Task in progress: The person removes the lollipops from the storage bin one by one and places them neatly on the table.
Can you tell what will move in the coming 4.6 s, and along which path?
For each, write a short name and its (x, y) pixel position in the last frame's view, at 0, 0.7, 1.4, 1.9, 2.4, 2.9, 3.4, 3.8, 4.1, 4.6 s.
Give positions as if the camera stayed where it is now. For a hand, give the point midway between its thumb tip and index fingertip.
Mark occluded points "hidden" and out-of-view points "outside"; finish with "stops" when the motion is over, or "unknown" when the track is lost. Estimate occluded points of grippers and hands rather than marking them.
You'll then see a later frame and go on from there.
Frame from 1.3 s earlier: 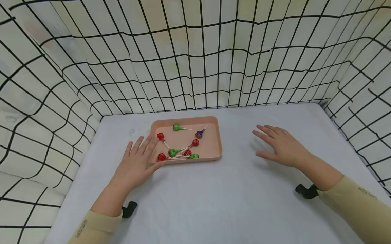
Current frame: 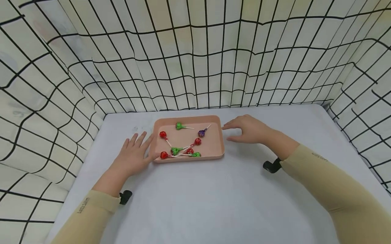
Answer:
purple lollipop: (202, 134) (202, 134) (202, 134) (201, 134) (200, 133) (200, 127) (207, 121) (222, 122) (236, 123) (239, 130)
right hand: (218, 134) (199, 129) (190, 134) (192, 136) (192, 135) (193, 131) (198, 123) (213, 123) (226, 125) (229, 133)

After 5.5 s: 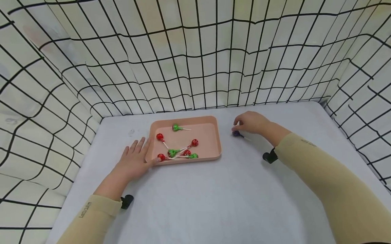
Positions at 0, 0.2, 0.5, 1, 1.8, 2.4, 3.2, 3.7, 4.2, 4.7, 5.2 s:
right hand: (226, 129) (227, 127) (228, 128) (228, 131) (228, 133) (225, 132) (221, 132) (219, 127) (206, 127) (189, 133) (185, 142)

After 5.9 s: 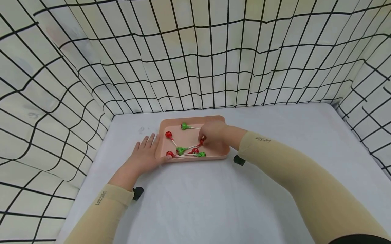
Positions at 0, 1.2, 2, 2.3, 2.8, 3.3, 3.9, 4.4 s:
red lollipop: (202, 141) (213, 128) (249, 132) (251, 137) (251, 138) (251, 138) (251, 138) (250, 134)
right hand: (194, 144) (205, 129) (240, 134) (242, 138) (242, 136) (242, 137) (242, 138) (242, 134)

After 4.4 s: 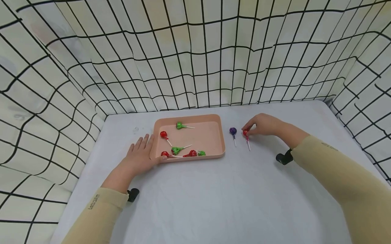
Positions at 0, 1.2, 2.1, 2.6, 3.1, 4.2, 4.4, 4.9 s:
green lollipop: (202, 153) (202, 153) (202, 153) (202, 153) (202, 153) (202, 154) (201, 154) (205, 144)
right hand: (237, 133) (231, 129) (231, 126) (223, 127) (203, 138) (189, 154) (190, 153) (195, 140)

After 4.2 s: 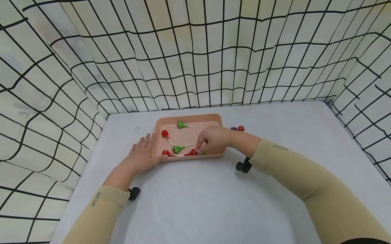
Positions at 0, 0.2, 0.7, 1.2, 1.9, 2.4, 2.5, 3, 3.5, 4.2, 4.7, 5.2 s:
green lollipop: (203, 153) (202, 153) (206, 143) (225, 134) (254, 130) (255, 132) (254, 132) (257, 134) (257, 134) (257, 133) (256, 134) (252, 130)
right hand: (190, 153) (191, 152) (196, 139) (217, 128) (245, 126) (248, 134) (249, 138) (250, 143) (252, 137) (249, 133) (247, 133) (243, 129)

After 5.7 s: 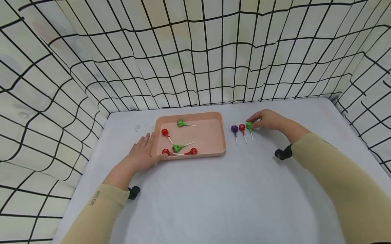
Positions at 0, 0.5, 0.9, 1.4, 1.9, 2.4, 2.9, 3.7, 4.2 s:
right hand: (241, 124) (240, 124) (241, 122) (234, 121) (212, 127) (192, 139) (185, 149) stops

